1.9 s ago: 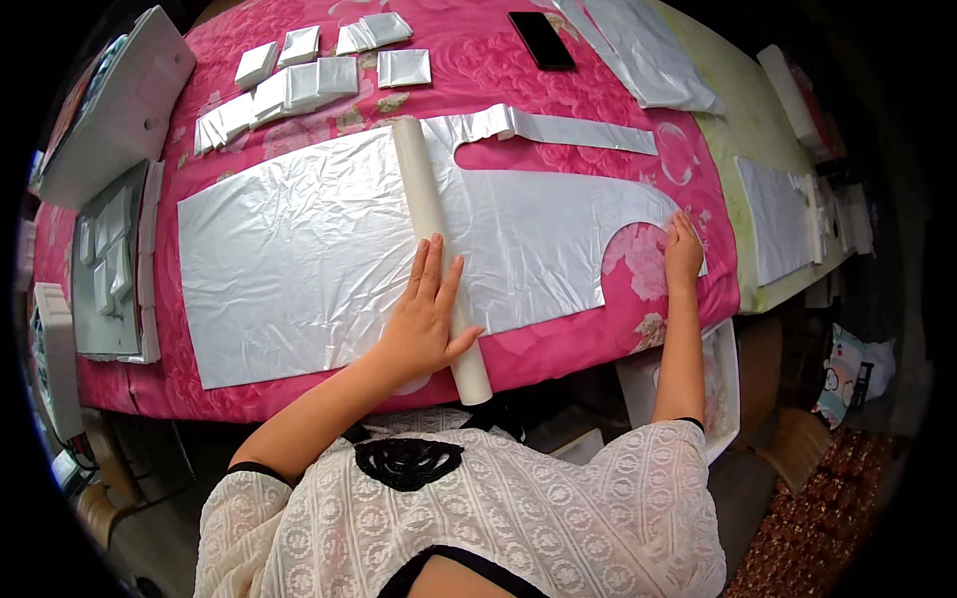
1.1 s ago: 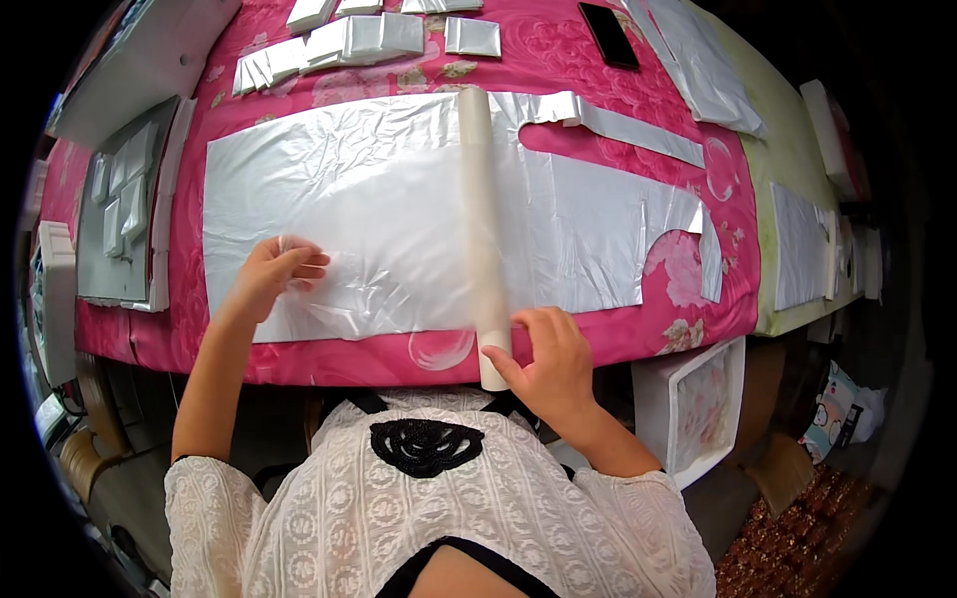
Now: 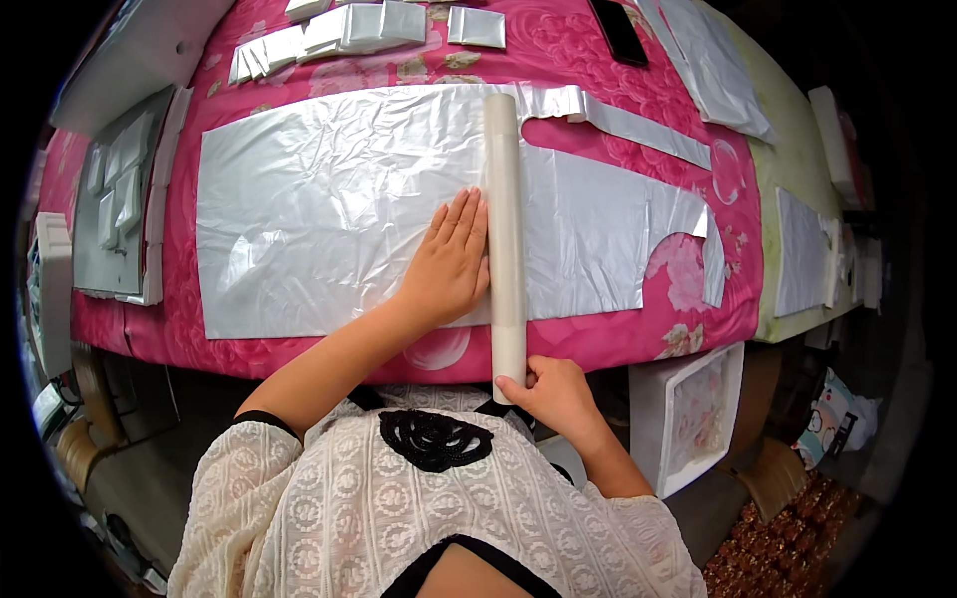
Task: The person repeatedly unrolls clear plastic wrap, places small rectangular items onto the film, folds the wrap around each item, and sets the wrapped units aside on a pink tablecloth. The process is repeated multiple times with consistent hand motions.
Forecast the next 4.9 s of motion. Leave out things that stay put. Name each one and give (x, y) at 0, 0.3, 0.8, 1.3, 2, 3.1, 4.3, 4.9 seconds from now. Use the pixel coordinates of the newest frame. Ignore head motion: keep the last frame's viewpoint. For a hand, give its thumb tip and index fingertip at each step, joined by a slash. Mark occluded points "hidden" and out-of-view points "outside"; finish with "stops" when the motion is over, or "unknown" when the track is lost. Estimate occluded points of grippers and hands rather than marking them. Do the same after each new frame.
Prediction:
thin translucent plastic bag: (396, 221) (400, 216) (412, 204) (399, 195) (332, 203) (314, 235) (345, 224) (399, 216)
left hand: (481, 256)/(484, 203) (478, 261)/(477, 205) (477, 265)/(476, 208) (485, 263)/(482, 208) (499, 257)/(492, 202) (279, 269)/(285, 251) (316, 277)/(310, 264) (255, 261)/(248, 246)
right hand: (502, 381)/(526, 380) (500, 222)/(515, 245) (670, 86)/(642, 68) outside (192, 330)/(156, 292) (314, 244)/(319, 238) (540, 191)/(542, 175) (741, 160)/(763, 143)

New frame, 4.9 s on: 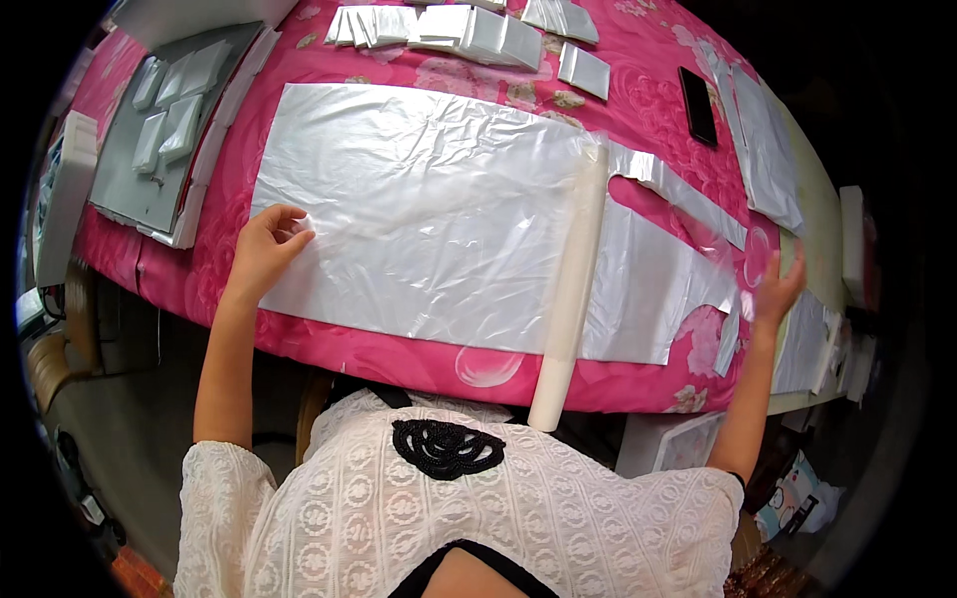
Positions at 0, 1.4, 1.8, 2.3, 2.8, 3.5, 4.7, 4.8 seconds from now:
white plastic pipe: (576, 281) (296, 213) (279, 238) (343, 234) (394, 309) (364, 359) (459, 285) (470, 293)
thin translucent plastic bag: (478, 232) (295, 199) (278, 216) (347, 213) (420, 276) (504, 214) (467, 221) (466, 225)
left hand: (309, 235)/(302, 217) (290, 344)/(252, 302) (282, 385)/(296, 335) (316, 341)/(358, 321) (346, 384)/(370, 388) (319, 427)/(342, 419) (449, 403)/(470, 333) (449, 403)/(469, 335)
right hand: (775, 250)/(797, 239) (250, 221)/(238, 194) (251, 175)/(285, 139) (314, 162)/(341, 136) (509, 139)/(510, 137) (582, 138)/(583, 142) (478, 305)/(474, 262) (491, 319)/(486, 276)

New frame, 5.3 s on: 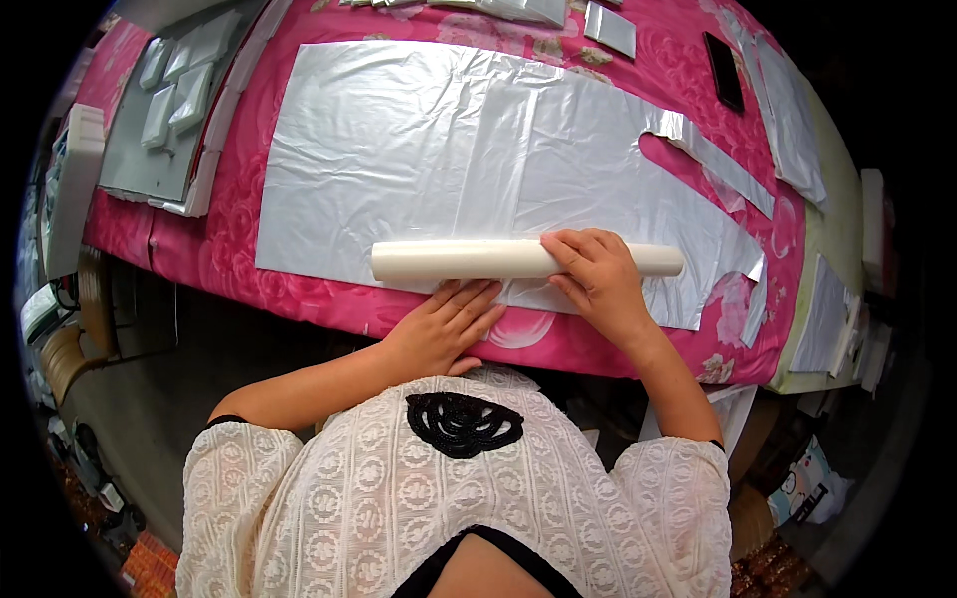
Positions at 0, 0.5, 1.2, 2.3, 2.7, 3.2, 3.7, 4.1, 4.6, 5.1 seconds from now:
white plastic pipe: (531, 259) (531, 85) (526, 111) stops
thin translucent plastic bag: (495, 191) (488, 203) (474, 245) (493, 188) (498, 223) (487, 243) (493, 216) (501, 216) (489, 224) (573, 105)
left hand: (481, 366)/(500, 305) (467, 355)/(490, 316) (451, 280)/(473, 237) (467, 229)/(484, 202) (469, 276)/(472, 256) (453, 281)/(471, 239) (468, 226)/(467, 167) (514, 268)/(493, 178) (402, 337)/(419, 324) (385, 353)/(382, 344)
right hand: (556, 278)/(549, 237) (545, 99)/(544, 63) (500, 254)/(484, 231) (515, 210)/(504, 173) (523, 237)/(507, 219) (511, 264)/(507, 251) (508, 221)/(518, 249) (505, 232)/(518, 244) (437, 235)/(446, 177) (396, 340)/(391, 326)

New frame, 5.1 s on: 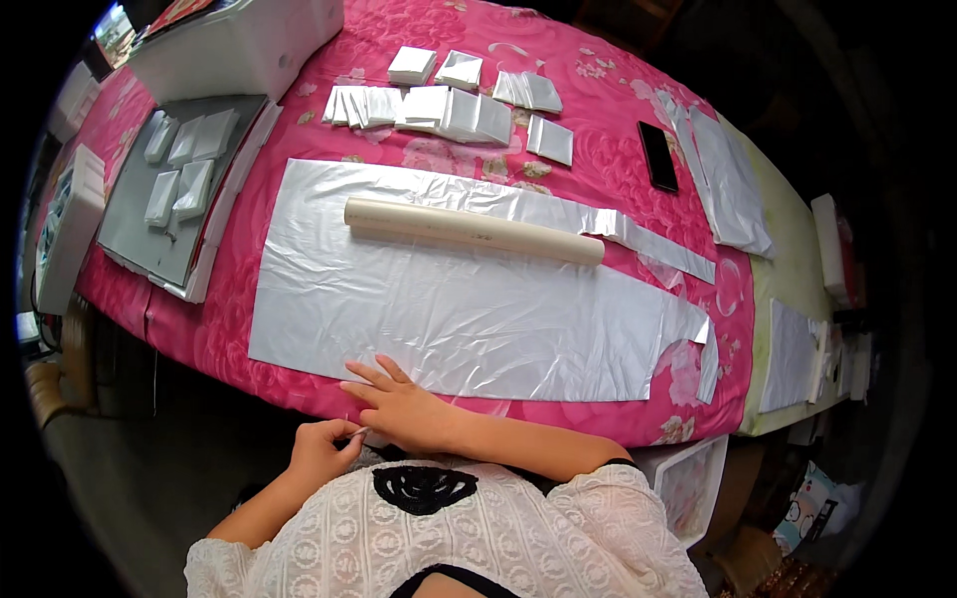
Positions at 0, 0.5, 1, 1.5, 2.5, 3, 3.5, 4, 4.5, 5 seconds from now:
white plastic pipe: (477, 230) (477, 230) (472, 262) (536, 324) (539, 329) (540, 329) (540, 324) (536, 332) (540, 334) (547, 336)
thin translucent plastic bag: (515, 215) (561, 143) stops
thin translucent plastic bag: (456, 287) (456, 287) (456, 287) (456, 287) (460, 301) (466, 298) (450, 308) (412, 291) (420, 295) (426, 292)
left hand: (361, 440)/(358, 433) (380, 410)/(386, 379) (433, 379)/(437, 323) (529, 395)/(540, 330) (535, 404)/(552, 342) (541, 402)/(559, 342) (477, 340)/(478, 340) (270, 265)/(275, 246) (518, 350)/(525, 300) (519, 357)/(525, 304)
right hand: (371, 429)/(366, 417) (565, 143)/(576, 147) (526, 335)/(540, 302) (650, 330)/(666, 303) (695, 319)/(701, 308) (712, 347)/(717, 347) (495, 435)/(509, 411) (516, 438)/(544, 434) (521, 434)/(546, 437) (607, 191)/(584, 192)

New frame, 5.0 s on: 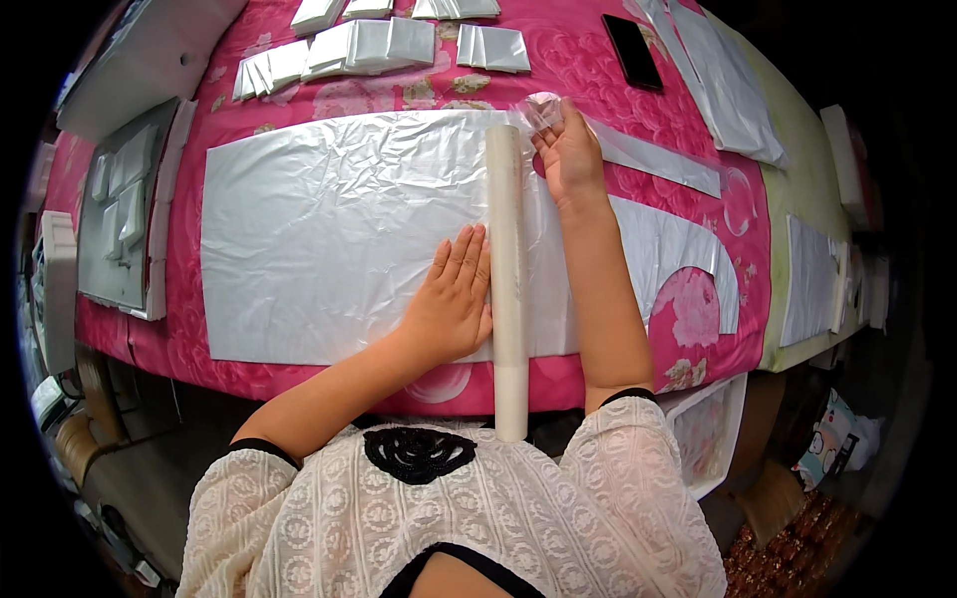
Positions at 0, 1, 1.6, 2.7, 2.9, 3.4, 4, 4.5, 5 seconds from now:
white plastic pipe: (508, 280) (508, 280) (508, 280) (248, 292) (230, 295) (226, 292) (301, 288) (331, 277) (330, 335)
thin translucent plastic bag: (401, 239) (406, 224) (417, 235) (339, 233) (318, 237) (347, 206) (395, 212) (399, 221) (387, 275)
left hand: (485, 307)/(484, 244) (489, 321)/(490, 256) (367, 343)/(351, 285) (274, 405)/(229, 366) (279, 405)/(231, 372) (243, 426)/(281, 380) (306, 432)/(337, 404) (302, 389)/(344, 345) (304, 408)/(336, 416)
right hand: (564, 94)/(538, 100) (426, 216)/(424, 87) (688, 224)/(691, 191) (224, 298)/(205, 276) (187, 281)/(169, 260) (180, 217)/(208, 187) (283, 207)/(292, 186) (302, 231)/(327, 208) (395, 148)/(406, 143)

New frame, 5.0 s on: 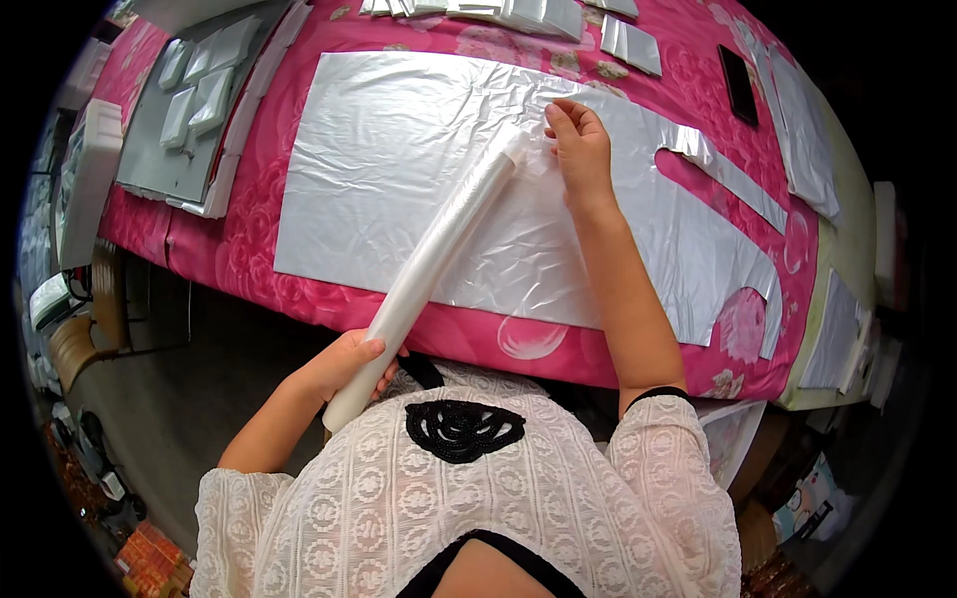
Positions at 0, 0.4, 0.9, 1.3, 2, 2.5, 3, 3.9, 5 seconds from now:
white plastic pipe: (426, 269) (424, 276) (397, 340) (459, 300) (500, 248) (646, 146) (511, 190) (516, 133) (516, 133)
thin translucent plastic bag: (452, 232) (452, 236) (557, 183) (523, 194) (512, 192) (502, 203) (498, 224) (483, 260) (500, 201)
left hand: (383, 340)/(403, 357) (380, 347)/(402, 361) (345, 401)/(363, 394) (399, 325)/(406, 282) (483, 368)/(501, 292) (478, 371)/(503, 295) (479, 361)/(507, 315) (454, 364)/(473, 327) (494, 295)/(493, 224)
right hand: (542, 106)/(545, 105) (506, 150)/(509, 159) (637, 104)/(634, 108) (589, 104)/(584, 107) (555, 136)/(568, 108) (649, 194)/(665, 165) (523, 204)/(503, 169) (508, 282)/(480, 257) (513, 232)/(526, 195)

